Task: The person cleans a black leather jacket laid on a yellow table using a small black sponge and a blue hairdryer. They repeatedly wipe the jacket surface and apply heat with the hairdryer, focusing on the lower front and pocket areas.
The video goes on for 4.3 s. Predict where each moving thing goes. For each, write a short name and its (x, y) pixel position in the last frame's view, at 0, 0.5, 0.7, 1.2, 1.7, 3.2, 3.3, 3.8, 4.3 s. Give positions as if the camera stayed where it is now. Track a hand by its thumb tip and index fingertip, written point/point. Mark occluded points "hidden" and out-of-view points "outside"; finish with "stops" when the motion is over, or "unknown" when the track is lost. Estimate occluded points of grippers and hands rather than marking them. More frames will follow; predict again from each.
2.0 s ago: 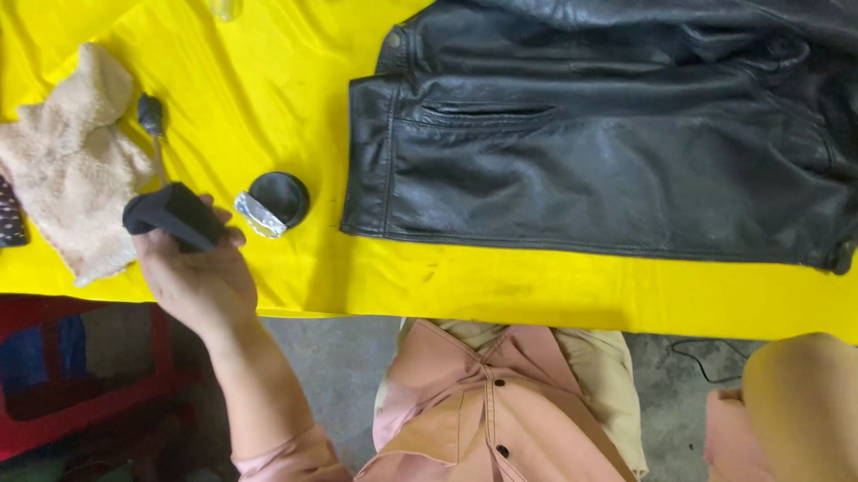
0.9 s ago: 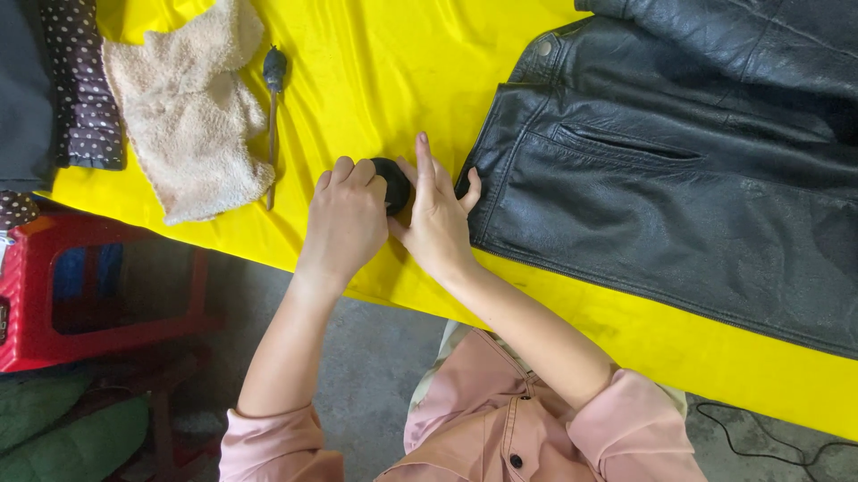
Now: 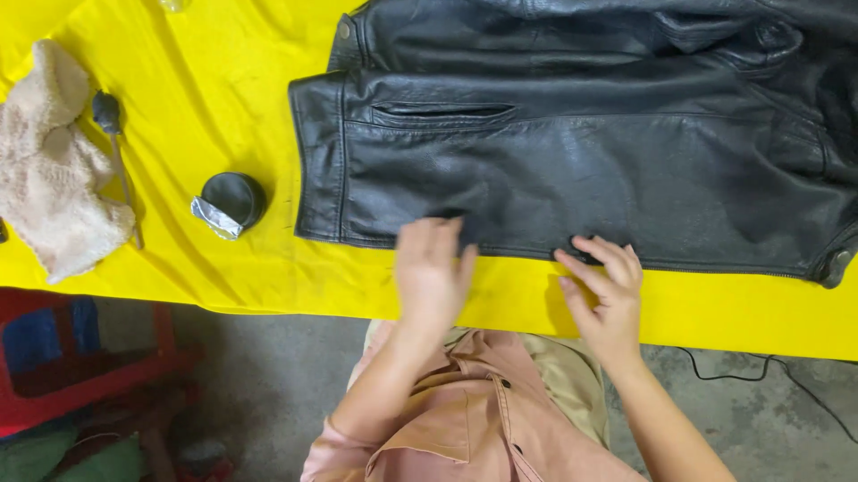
small black sponge: (450, 225) (547, 259) (418, 245) (415, 237) (469, 227) (498, 129) (534, 155) (583, 201) (518, 253)
left hand: (469, 249)/(463, 229) (526, 264)/(531, 257) (433, 251)/(437, 245) (427, 251)/(424, 241) (468, 240)/(470, 234) (505, 135)/(504, 146) (531, 155)/(529, 168) (575, 181)/(576, 194) (500, 253)/(506, 247)

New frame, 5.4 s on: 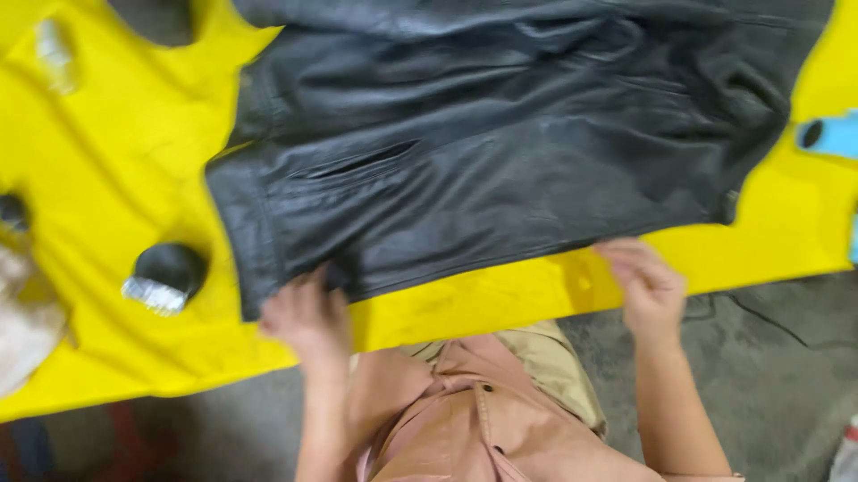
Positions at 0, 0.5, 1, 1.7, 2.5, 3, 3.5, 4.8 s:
small black sponge: (326, 278) (289, 295) (255, 326) (233, 355) (235, 349) (233, 346) (235, 338) (239, 332)
blue hairdryer: (834, 137) (834, 137) (793, 204) outside (522, 436) (511, 386) (475, 440) (498, 420)
left hand: (336, 291)/(330, 271) (295, 302)/(275, 302) (263, 337)/(247, 330) (238, 367)/(224, 349) (240, 360)/(229, 346) (240, 357)/(225, 345) (241, 348)/(221, 343) (244, 344)/(226, 339)
right hand: (620, 263)/(605, 257) (839, 177)/(842, 173) unknown

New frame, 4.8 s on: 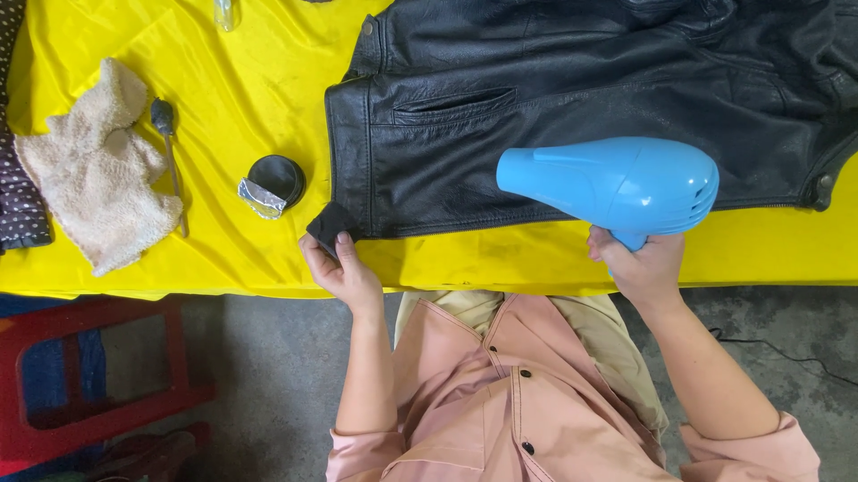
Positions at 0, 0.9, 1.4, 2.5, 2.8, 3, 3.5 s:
blue hairdryer: (617, 186) (616, 181) (570, 210) (571, 198) (557, 208) (558, 208) (567, 199)
right hand: (595, 226)/(598, 254) (591, 235)/(596, 247) (578, 240)/(586, 232) (575, 239)/(598, 246) (566, 247)/(597, 255) (566, 245)/(594, 253) (573, 239)/(592, 248)

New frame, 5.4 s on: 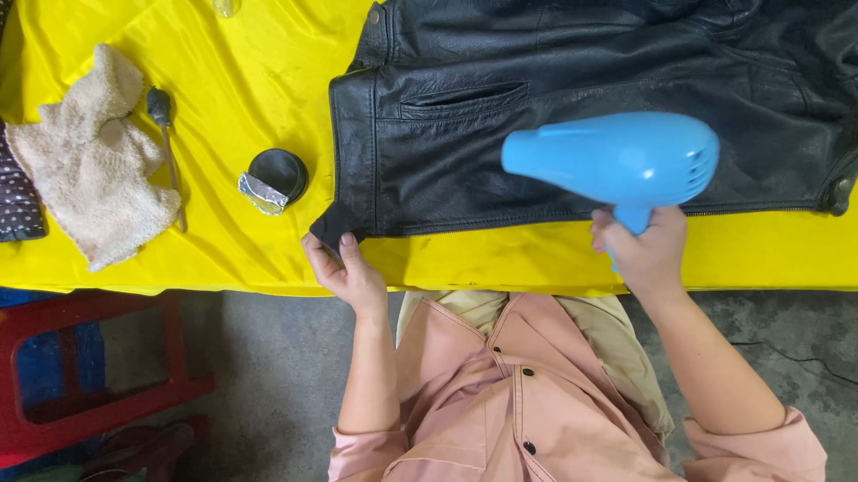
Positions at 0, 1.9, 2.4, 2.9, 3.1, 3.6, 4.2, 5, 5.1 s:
small black sponge: (337, 228) (432, 179) stops
left hand: (338, 237)/(324, 225) (477, 204)/(486, 175) (511, 213)/(525, 226) (524, 224)/(521, 210) (522, 236)/(500, 188) (511, 237)/(474, 176) (506, 241)/(455, 177) (510, 243)/(463, 178) (508, 243)/(463, 178)
right hand: (598, 220)/(609, 216) outside (522, 225)/(533, 221) (519, 239)/(534, 231) (518, 246)/(533, 245) (515, 246)/(526, 246) (523, 240)/(529, 248) (524, 240)/(517, 245) (522, 242)/(516, 245)

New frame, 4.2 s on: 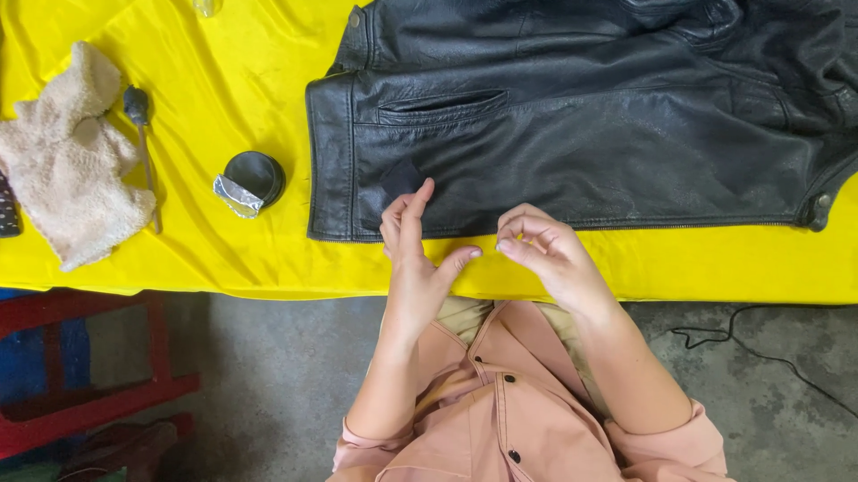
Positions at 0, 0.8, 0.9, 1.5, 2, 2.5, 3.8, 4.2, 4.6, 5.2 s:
small black sponge: (402, 181) (402, 181) (402, 181) (402, 181) (402, 181) (402, 181) (406, 169) (348, 201) (173, 203) (249, 172)
left hand: (479, 249)/(429, 184) (484, 251)/(437, 185) (483, 251)/(437, 185) (471, 243)/(445, 194) (436, 233)/(460, 223) (406, 219)/(426, 260) (414, 182)/(398, 155) (319, 208)/(348, 182) (187, 213)/(172, 201) (237, 179)/(239, 173)
right hand: (496, 248)/(503, 256) (498, 248)/(491, 253) (495, 250)/(490, 253) (475, 278)/(488, 280) (560, 245)/(560, 251) (584, 233)/(582, 245) (599, 207)/(587, 205) (600, 213)/(595, 210) (550, 196)/(540, 185) (269, 205)/(244, 103)

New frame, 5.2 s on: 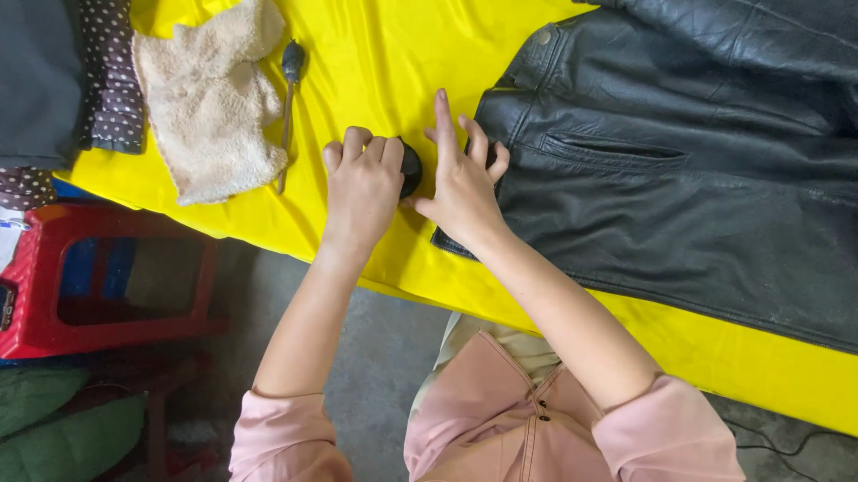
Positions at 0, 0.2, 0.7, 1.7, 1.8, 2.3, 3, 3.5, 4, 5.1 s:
small black sponge: (401, 161) (407, 163) (452, 195) (516, 263) (512, 263) (534, 236) (601, 216) (461, 178) (414, 174) (614, 196)
left hand: (385, 164)/(394, 159) (390, 173)/(395, 173) (439, 219)/(453, 182) (509, 269)/(524, 259) (501, 267)/(512, 257) (528, 227)/(536, 224) (591, 216)/(601, 219) (443, 186)/(464, 165) (392, 183)/(406, 167) (580, 203)/(615, 177)
right hand: (412, 199)/(440, 96) (402, 191)/(442, 98) (626, 241)/(653, 201) (709, 284)/(769, 240) (705, 282)/(762, 240) (699, 282)/(757, 240) (700, 282)/(746, 241) (703, 287)/(746, 245) (703, 283)/(739, 245) (705, 284)/(721, 247)

